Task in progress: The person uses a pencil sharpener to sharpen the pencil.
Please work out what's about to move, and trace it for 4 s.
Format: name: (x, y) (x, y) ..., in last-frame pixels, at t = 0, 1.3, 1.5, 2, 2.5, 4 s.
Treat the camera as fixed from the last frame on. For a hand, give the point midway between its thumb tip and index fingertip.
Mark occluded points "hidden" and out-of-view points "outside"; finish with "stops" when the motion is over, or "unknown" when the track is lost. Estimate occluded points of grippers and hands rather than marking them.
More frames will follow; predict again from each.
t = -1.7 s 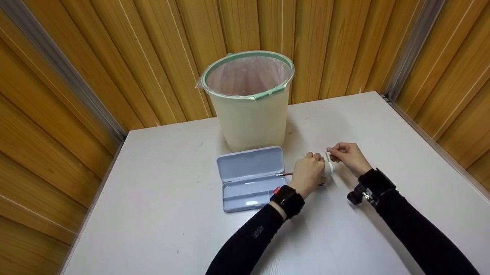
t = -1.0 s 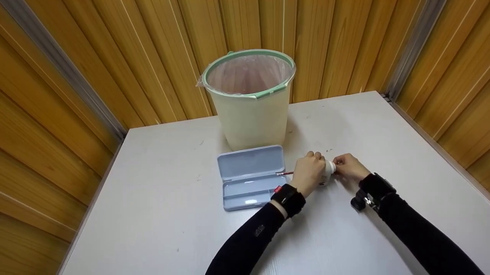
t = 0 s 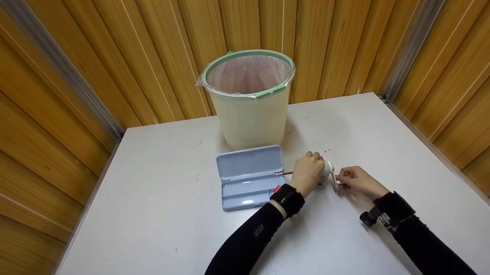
right hand: (342, 184) (339, 157) (339, 157) (330, 154) (331, 166) (322, 169)

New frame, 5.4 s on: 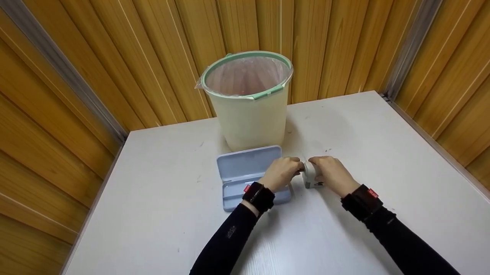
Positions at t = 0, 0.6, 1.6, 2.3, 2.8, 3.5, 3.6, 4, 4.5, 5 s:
red pencil: hidden (298, 170) (270, 168) (256, 167) (249, 171) (249, 182) (248, 181) (241, 187) (222, 193) (222, 193)
light blue pencil case: (253, 178) (253, 178) (253, 178) (253, 178) (253, 178) (253, 178) (253, 178) (253, 178) (252, 178) (238, 181)
left hand: (305, 174) (301, 175) (274, 170) (264, 174) (255, 178) (253, 188) (254, 188) (249, 186) (234, 200) (220, 206)
right hand: (317, 174) (317, 173) (318, 173) (318, 174) (318, 174) (317, 174) (315, 173) (289, 177) (283, 191) (266, 198)

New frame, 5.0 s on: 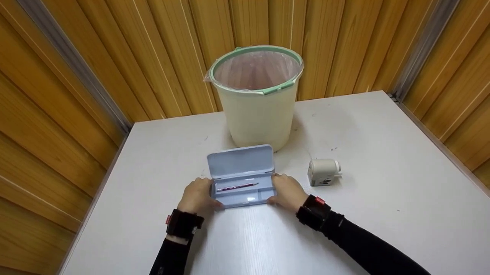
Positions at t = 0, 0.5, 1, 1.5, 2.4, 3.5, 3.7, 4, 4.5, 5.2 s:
white hand-crank pencil sharpener: (323, 172) (323, 172) (323, 172) (319, 173) (314, 165) (308, 171) (308, 175) (304, 176) (299, 161) (288, 156)
light blue pencil case: (243, 176) (234, 178) stops
left hand: (224, 201) (213, 202) (247, 177) (293, 182) (311, 173) (306, 176) (305, 180) (299, 178) (296, 166) (287, 161)
right hand: (271, 194) (264, 192) (300, 171) (322, 171) (320, 165) (314, 168) (310, 176) (307, 178) (305, 162) (298, 161)

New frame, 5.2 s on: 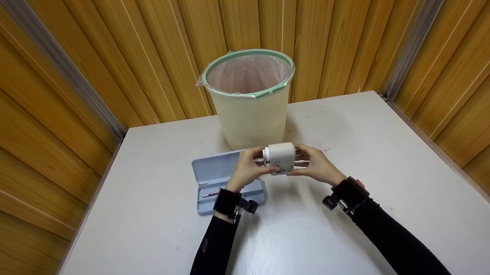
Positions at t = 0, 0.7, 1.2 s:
white hand-crank pencil sharpener: (280, 158) (271, 157) (263, 154)
left hand: (281, 163) (271, 163) (264, 162)
right hand: (292, 162) (298, 164) (305, 157)

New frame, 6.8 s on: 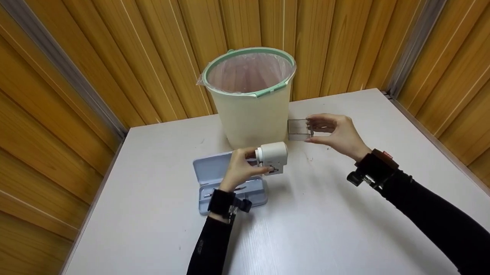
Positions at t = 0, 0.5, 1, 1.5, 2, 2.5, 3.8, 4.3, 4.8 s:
white hand-crank pencil sharpener: (273, 157) (272, 156) (274, 157) (278, 157) (279, 158) (280, 159) (298, 161) (305, 168) (305, 171)
clear plastic shavings drawer: (300, 130) (297, 159) (292, 161) (292, 164) hidden hidden hidden hidden hidden
left hand: (272, 164) (272, 163) (275, 163) (278, 163) (279, 163) (279, 163) (265, 150) (205, 150) unknown
right hand: (311, 132) (307, 161) (301, 163) (294, 164) (291, 164) (290, 164) (306, 163) (312, 169) (313, 172)

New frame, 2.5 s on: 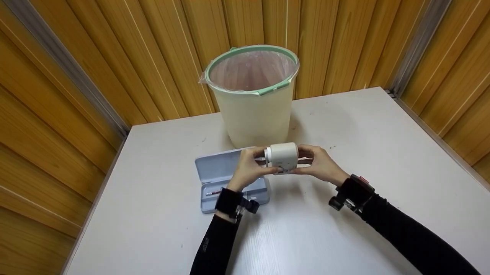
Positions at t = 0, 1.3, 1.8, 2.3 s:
white hand-crank pencil sharpener: (283, 157) (301, 160) (307, 167) (308, 170)
left hand: (281, 162) (267, 148) (207, 148) unknown
right hand: (293, 163) (308, 162) (315, 168) (315, 171)

